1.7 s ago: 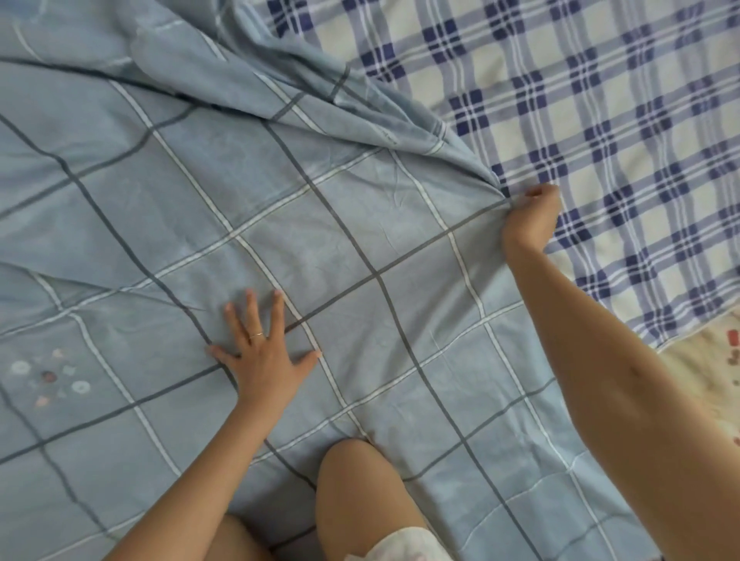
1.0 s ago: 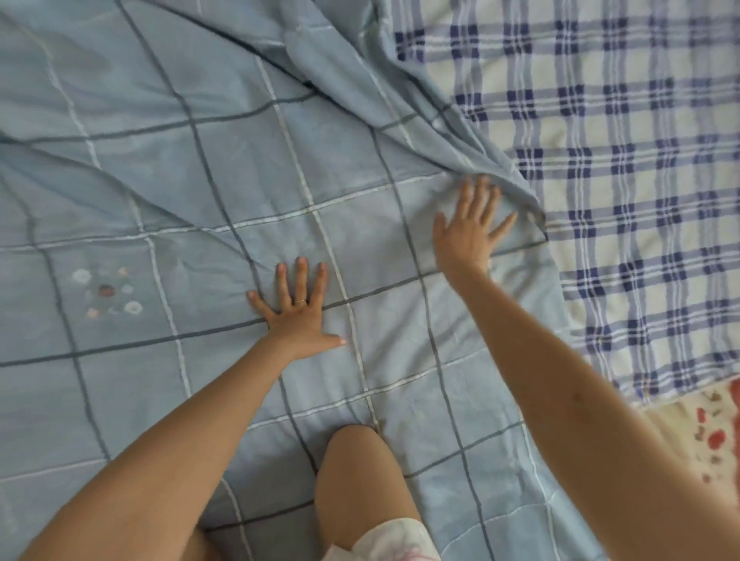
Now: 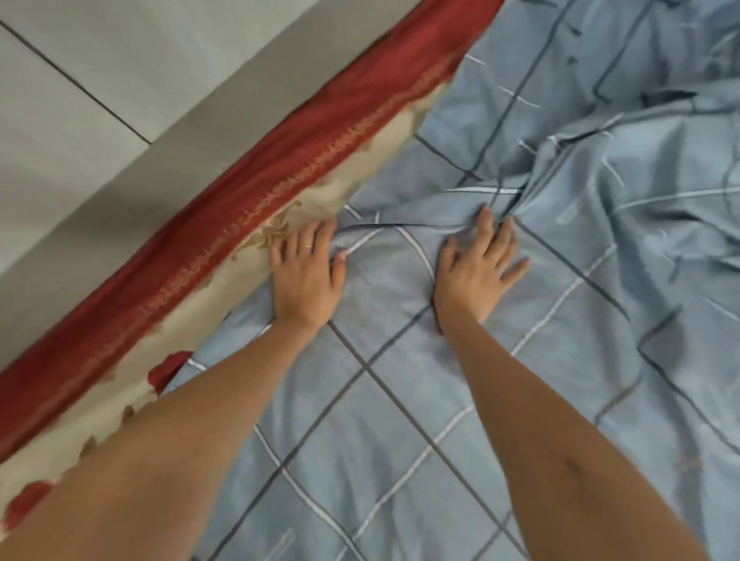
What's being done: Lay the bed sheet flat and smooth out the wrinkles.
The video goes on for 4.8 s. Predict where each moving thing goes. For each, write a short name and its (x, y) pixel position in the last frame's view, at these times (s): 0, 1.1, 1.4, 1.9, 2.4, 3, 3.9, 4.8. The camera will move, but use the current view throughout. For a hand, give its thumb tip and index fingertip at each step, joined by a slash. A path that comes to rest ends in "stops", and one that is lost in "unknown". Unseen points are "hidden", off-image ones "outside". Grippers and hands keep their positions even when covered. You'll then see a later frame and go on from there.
blue-grey grid-patterned bed sheet: (462, 359) (517, 253) (538, 248) (473, 232) (555, 241) (564, 231) (541, 225) (531, 211)
left hand: (339, 251)/(327, 228) (317, 220)/(317, 224) (335, 225)/(320, 225) (344, 220)/(319, 220) (340, 215)/(321, 225) (359, 197)/(355, 195) (363, 186)/(355, 198) (358, 192)/(353, 201)
right hand: (453, 239)/(491, 212) (458, 241)/(473, 211) (456, 244)/(468, 210) (508, 219)/(492, 188) (571, 119)/(565, 125) (559, 7)/(553, 16) (515, 44)/(518, 39) (490, 61)/(495, 44)

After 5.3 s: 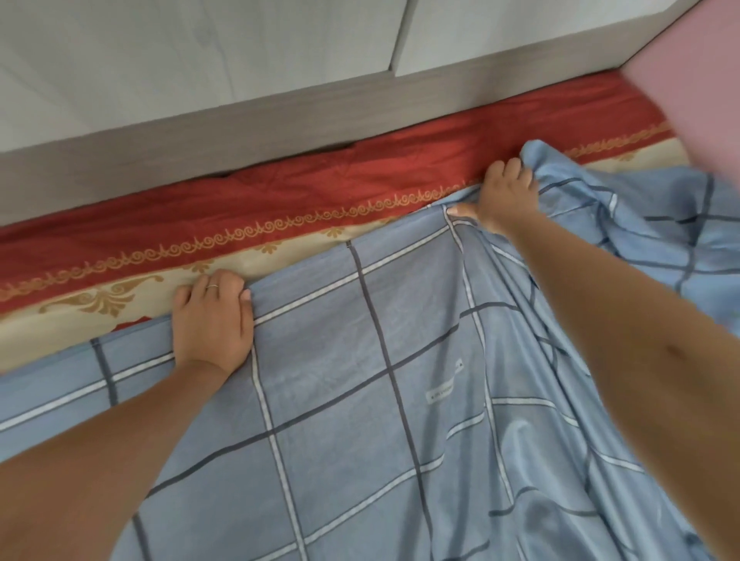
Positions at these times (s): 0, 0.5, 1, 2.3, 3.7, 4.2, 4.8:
blue-grey grid-patterned bed sheet: (405, 382) (387, 409) outside outside outside outside outside
left hand: (238, 290)/(230, 297) (232, 285)/(231, 285) (235, 517)/(263, 479) outside outside outside outside
right hand: (450, 206)/(498, 173) (426, 312)/(439, 259) outside outside outside outside outside

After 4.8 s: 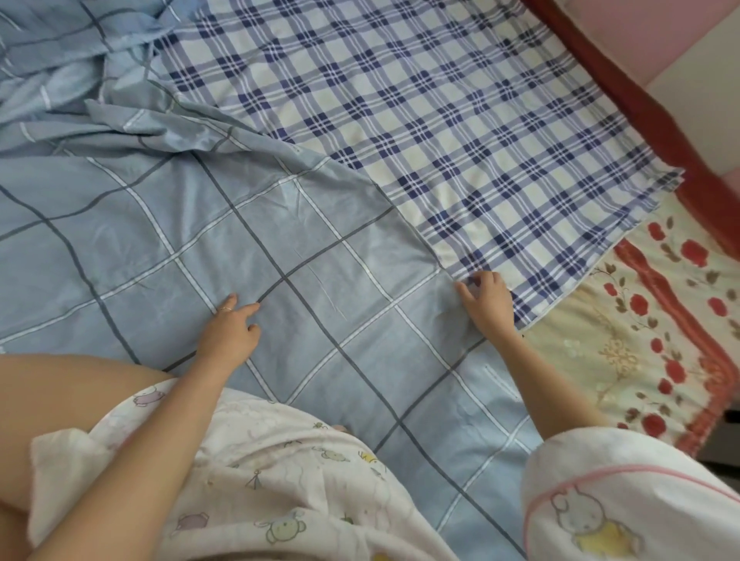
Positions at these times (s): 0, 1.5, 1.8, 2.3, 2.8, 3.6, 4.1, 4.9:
blue-grey grid-patterned bed sheet: (231, 254) (163, 223) outside outside outside outside outside outside
left hand: (252, 321)/(254, 298) (235, 306)/(237, 293) (80, 263)/(88, 257) outside outside outside outside (119, 304)/(100, 276)
right hand: (457, 283)/(472, 281) (373, 225)/(389, 207) (177, 281)/(168, 271) (65, 185)/(55, 144) outside outside outside (221, 167)/(213, 144)

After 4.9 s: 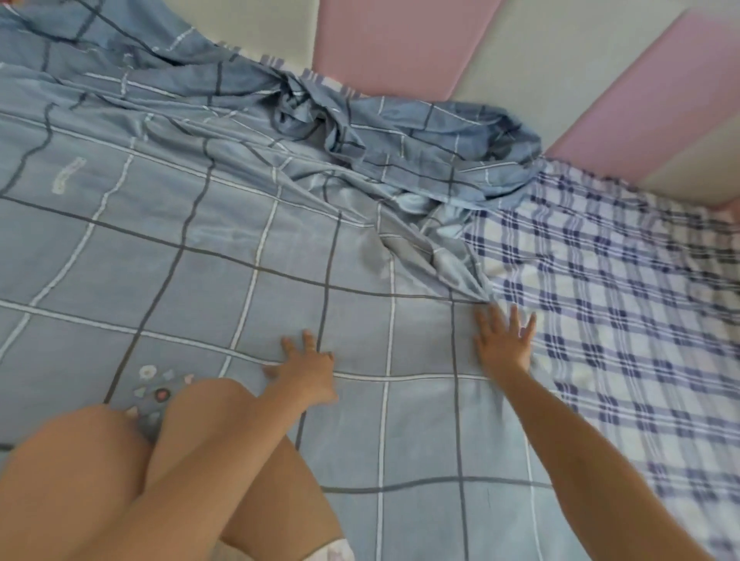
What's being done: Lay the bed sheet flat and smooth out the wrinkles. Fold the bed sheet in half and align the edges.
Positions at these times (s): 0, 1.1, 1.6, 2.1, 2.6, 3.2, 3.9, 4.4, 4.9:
blue-grey grid-patterned bed sheet: (277, 278) (291, 280) (260, 269) (221, 253) (213, 336) (208, 359) (225, 387) (205, 395) (77, 446)
left hand: (329, 392)/(327, 349) (329, 379)/(331, 375) (284, 334)/(294, 324) (332, 334)/(305, 236) (340, 396)/(383, 396) (286, 415)/(283, 429) (434, 424)/(416, 354) (132, 283)/(137, 244) (267, 541)/(292, 493)
right hand: (473, 335)/(476, 311) (471, 429)/(454, 405) (482, 270)/(470, 285) (410, 246)/(429, 210) (439, 393)/(423, 404) (556, 340)/(532, 305) (525, 380)/(520, 335) (571, 381)/(605, 449) outside/(350, 421)

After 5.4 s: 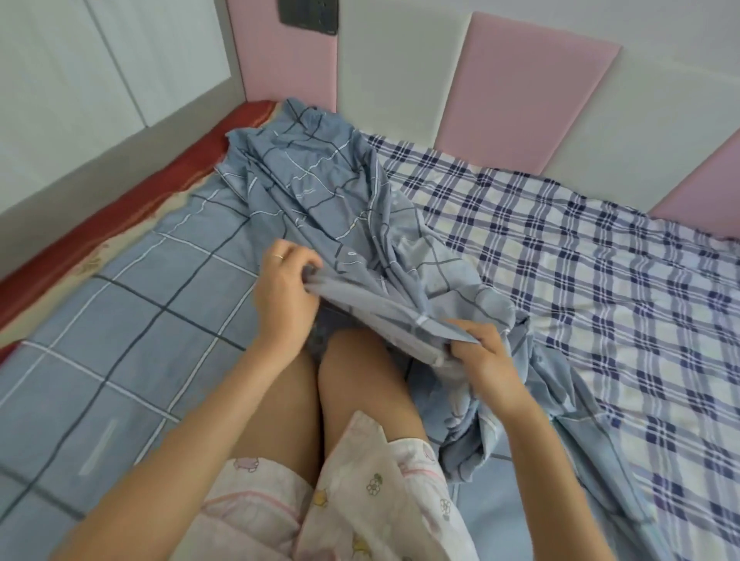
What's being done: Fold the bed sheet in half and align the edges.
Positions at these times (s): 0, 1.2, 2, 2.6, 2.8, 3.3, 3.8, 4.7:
blue-grey grid-patterned bed sheet: (324, 301) (264, 336) (231, 372) (312, 289) (302, 293) (301, 299) (281, 335) (283, 353)
left hand: (304, 286)/(322, 272) (202, 394)/(220, 367) (115, 429)/(119, 411) (278, 291)/(287, 296) (303, 307)/(306, 312) (286, 286)/(288, 300) (250, 305)/(247, 328) (230, 325)/(237, 333)
right hand: (448, 344)/(436, 362) (313, 368)/(317, 363) (299, 486)/(298, 470) (377, 268)/(401, 263) (376, 259)/(395, 258) (359, 228)/(325, 218) (332, 316)/(337, 308) (362, 370)/(359, 347)

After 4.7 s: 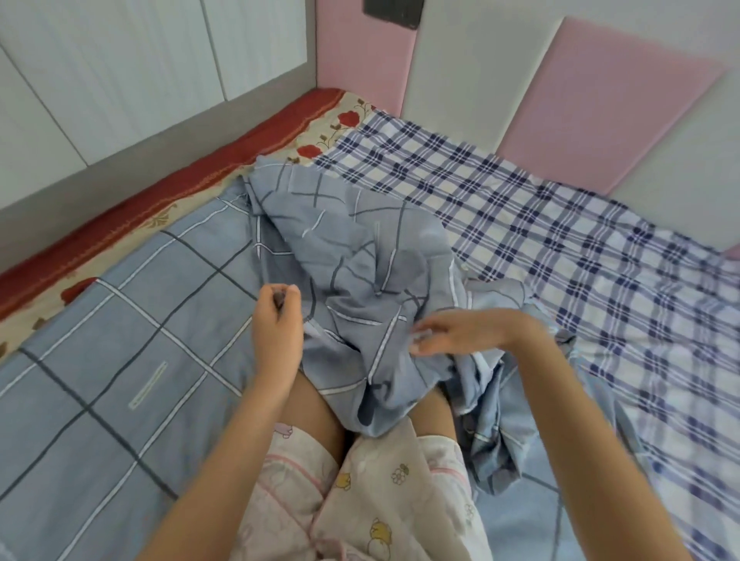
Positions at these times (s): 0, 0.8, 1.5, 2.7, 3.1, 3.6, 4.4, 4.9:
blue-grey grid-patterned bed sheet: (335, 324) (326, 321) (341, 322) (360, 266) (336, 257) (340, 267) (256, 247) (295, 295)
left hand: (291, 288)/(297, 297) (285, 298)/(301, 293) (316, 294)/(329, 292) (348, 169)/(357, 164) (242, 128)/(241, 141) (307, 172)/(316, 171) (51, 110)/(66, 111) (374, 315)/(363, 276)
right hand: (410, 354)/(406, 333) (405, 240)/(404, 253) (366, 291)/(364, 312) (320, 141)/(298, 126) (375, 235)/(381, 239) (326, 69)/(364, 84) (439, 278)/(439, 273) (379, 293)/(368, 262)

